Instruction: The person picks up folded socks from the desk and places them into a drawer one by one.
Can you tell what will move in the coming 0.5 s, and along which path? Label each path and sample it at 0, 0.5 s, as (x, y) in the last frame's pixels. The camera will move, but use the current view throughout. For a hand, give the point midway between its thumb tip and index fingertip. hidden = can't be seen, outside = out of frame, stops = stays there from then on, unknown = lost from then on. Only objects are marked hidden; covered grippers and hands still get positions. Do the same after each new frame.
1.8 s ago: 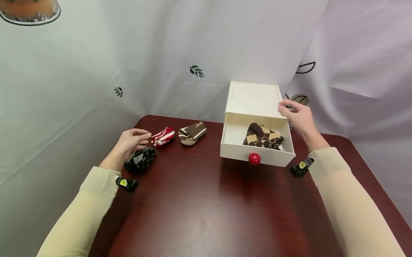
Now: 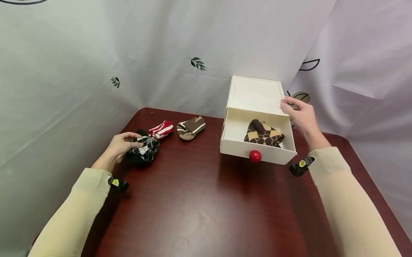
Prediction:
black and gray argyle socks: (144, 148) (159, 131)
left hand: (136, 141) (151, 122)

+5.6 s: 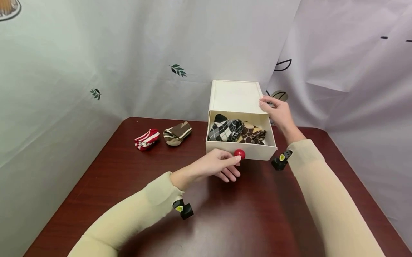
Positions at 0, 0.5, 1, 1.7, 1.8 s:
white drawer with red knob: (240, 150) (241, 150) (240, 139) (238, 128) (238, 127)
left hand: (239, 165) (242, 159) (240, 145) (239, 132) (239, 131)

